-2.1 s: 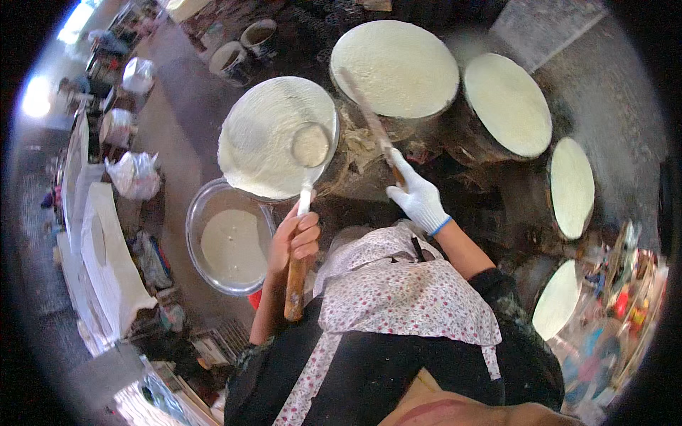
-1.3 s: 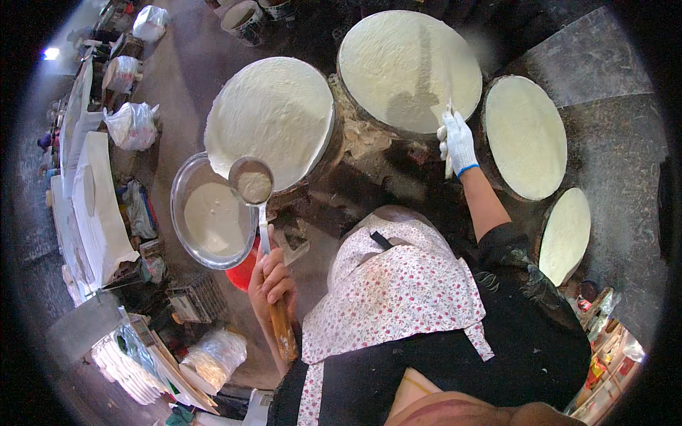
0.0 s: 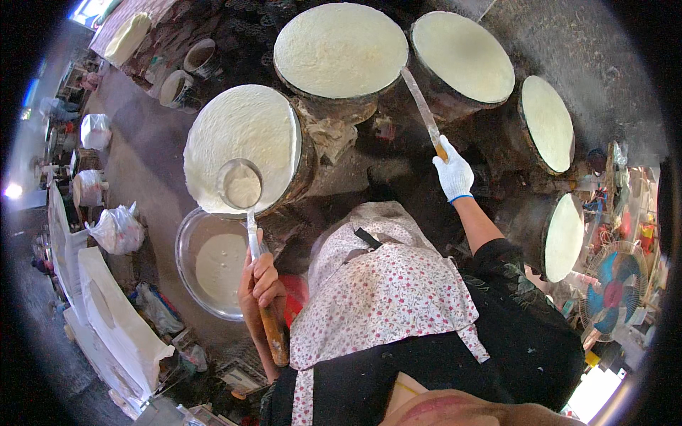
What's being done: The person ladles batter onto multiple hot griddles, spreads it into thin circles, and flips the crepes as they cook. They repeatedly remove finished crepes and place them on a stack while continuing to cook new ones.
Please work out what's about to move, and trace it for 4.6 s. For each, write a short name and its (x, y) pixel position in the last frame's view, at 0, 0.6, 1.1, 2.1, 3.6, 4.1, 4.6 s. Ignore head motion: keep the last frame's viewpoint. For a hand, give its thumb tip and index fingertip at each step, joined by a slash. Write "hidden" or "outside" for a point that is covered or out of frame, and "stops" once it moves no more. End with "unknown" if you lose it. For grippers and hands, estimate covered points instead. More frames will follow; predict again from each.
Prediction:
metal ladle with wooden handle: (253, 236) (253, 264) (275, 303) (258, 280) (299, 231) (278, 216) (197, 201)
long flat spatula with wooden handle: (424, 113) (345, 123) (263, 119) hidden (351, 41) (356, 101) (360, 173)
thin round pale crepe: (241, 147) (241, 147) (246, 166) hidden (325, 56) hidden hidden
thin round pale crepe: (341, 50) (341, 50) (341, 50) (341, 50) (360, 65) outside (330, 186)
left hand: (248, 263)/(257, 232) (253, 286)/(254, 256) (280, 320)/(278, 307) (258, 297)/(258, 275) (305, 254)/(300, 226) (280, 241)/(279, 213) (190, 214)/(203, 197)
right hand: (435, 158)/(442, 135) (380, 171)/(376, 142) (305, 139)/(298, 138) outside (376, 76)/(373, 73) outside (341, 234)/(350, 237)

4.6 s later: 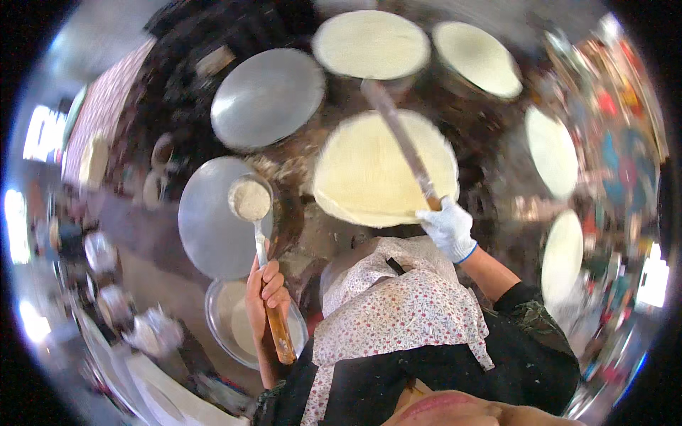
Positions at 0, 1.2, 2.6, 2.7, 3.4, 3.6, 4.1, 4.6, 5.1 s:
metal ladle with wooden handle: (261, 250) (407, 335) (305, 333) (319, 322) (335, 325) (343, 365) (356, 388) (332, 380) (277, 229)
long flat spatula with wooden handle: (403, 144) (503, 342) (346, 276) (346, 278) (341, 312) (352, 347) (344, 413) (289, 320) (310, 116)
thin round pale crepe: (384, 168) (500, 290) hidden hidden hidden hidden hidden hidden hidden
left hand: (261, 267)/(265, 243) (396, 351)/(408, 333) (312, 332)/(296, 328) (316, 323)/(302, 322) (334, 329)/(345, 329) (338, 375)/(325, 371) (350, 391)/(352, 392) (331, 385)/(315, 379) (275, 242)/(282, 253)
right hand: (419, 204)/(423, 206) (496, 328)/(492, 327) (408, 270)/(387, 263) (385, 267)/(369, 261) (388, 290)/(371, 287) (398, 321)/(374, 321) (402, 357)/(382, 378) (375, 288)/(344, 289) (384, 140)/(358, 121)

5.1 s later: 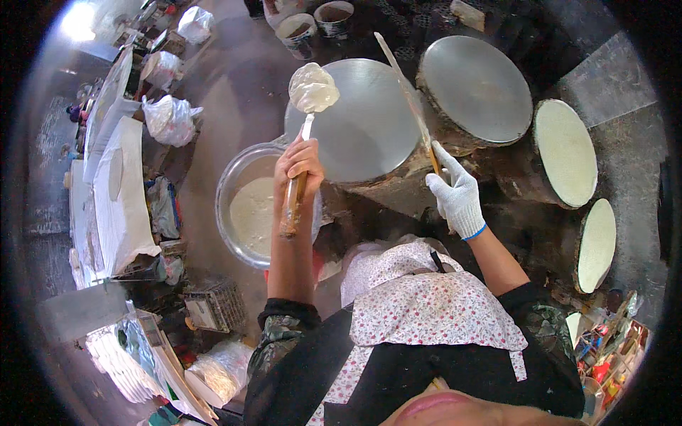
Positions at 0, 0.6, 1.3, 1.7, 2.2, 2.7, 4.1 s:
metal ladle with wooden handle: (305, 133) (385, 132) (298, 121) (305, 198) (308, 210) (342, 219) (336, 214)
long flat spatula with wooden handle: (410, 103) (436, 126) (385, 116) (406, 119) (374, 110) (406, 106) (362, 103)
left hand: (294, 137)/(289, 147) (385, 138)/(385, 118) (309, 137)/(297, 113) (319, 220)/(308, 197) (320, 243)/(304, 216) (355, 244)/(335, 217) (362, 238)/(339, 221)
right hand: (431, 174)/(434, 145) (457, 187)/(452, 162) (393, 151)/(401, 136) (407, 148)/(414, 135) (386, 141)/(391, 128) (414, 125)/(415, 111) (386, 122)/(381, 113)

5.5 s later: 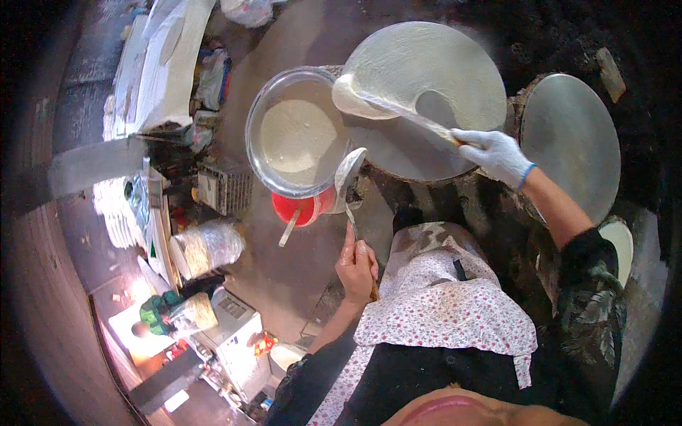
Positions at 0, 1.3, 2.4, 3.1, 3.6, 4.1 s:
metal ladle with wooden handle: (351, 216) (209, 205) (283, 212) (305, 222) (322, 215) (335, 210)
long flat spatula with wooden handle: (410, 115) (354, 134) (359, 132) (423, 156) (423, 170) (475, 152)
left hand: (362, 242)/(351, 218) (234, 233)/(243, 196) (285, 235)/(294, 232) (307, 240)/(317, 237) (324, 234)/(336, 232) (336, 233)/(347, 230)
right hand: (456, 143)/(451, 128) (374, 182)/(369, 150) (367, 182)/(371, 158) (431, 195)/(439, 173) (431, 205)/(431, 181) (461, 200)/(473, 187)

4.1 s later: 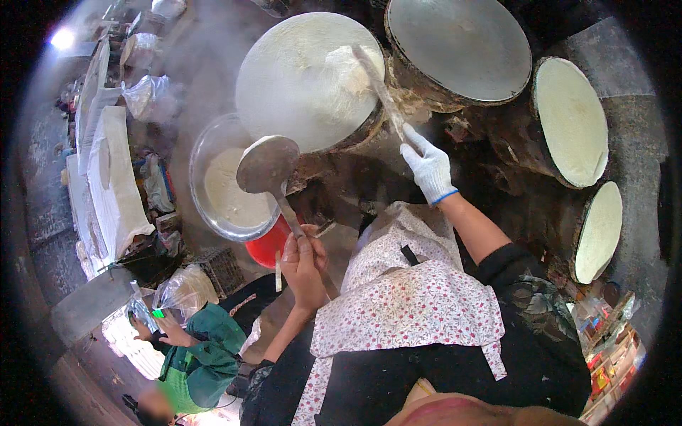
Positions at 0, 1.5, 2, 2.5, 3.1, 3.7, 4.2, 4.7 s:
metal ladle with wooden handle: (290, 216) (278, 148) (281, 180) (243, 229) (350, 77) (485, 51) (465, 18) (380, 51)
long flat spatula with wooden handle: (384, 96) (348, 107) (334, 123) (378, 126) (393, 102) (533, 91) (520, 89) (499, 68)
left hand: (303, 236)/(312, 229) (275, 150)/(282, 147) (278, 171)/(288, 154) (235, 235)/(248, 210) (329, 83)/(335, 83) (484, 49)/(488, 48) (457, 35)/(461, 18) (387, 64)/(379, 45)
right hand: (401, 142)/(405, 126) (396, 134)/(392, 118) (372, 141)/(367, 126) (390, 165)/(397, 143) (409, 135)/(406, 115) (533, 138)/(534, 120) (503, 137)/(515, 129) (493, 91)/(499, 86)

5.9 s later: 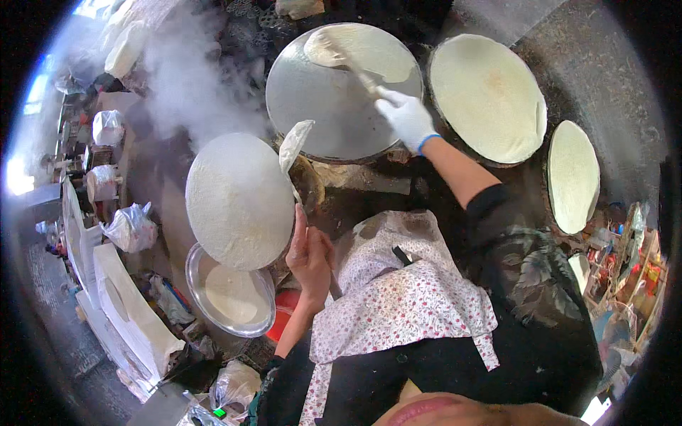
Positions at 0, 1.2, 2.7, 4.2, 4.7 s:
metal ladle with wooden handle: (296, 197) (358, 206) (320, 210) (229, 287) (273, 279)
long flat spatula with wooden handle: (360, 75) (367, 66) (331, 70) (325, 153) (365, 156)
left hand: (313, 233)/(298, 207) (378, 229)/(357, 211) (347, 229)/(324, 215) (254, 301)/(249, 275) (287, 298)/(292, 287)
right hand: (382, 104)/(381, 90) (389, 87)/(382, 79) (374, 88)/(363, 84) (345, 189)/(338, 160) (370, 191)/(369, 163)

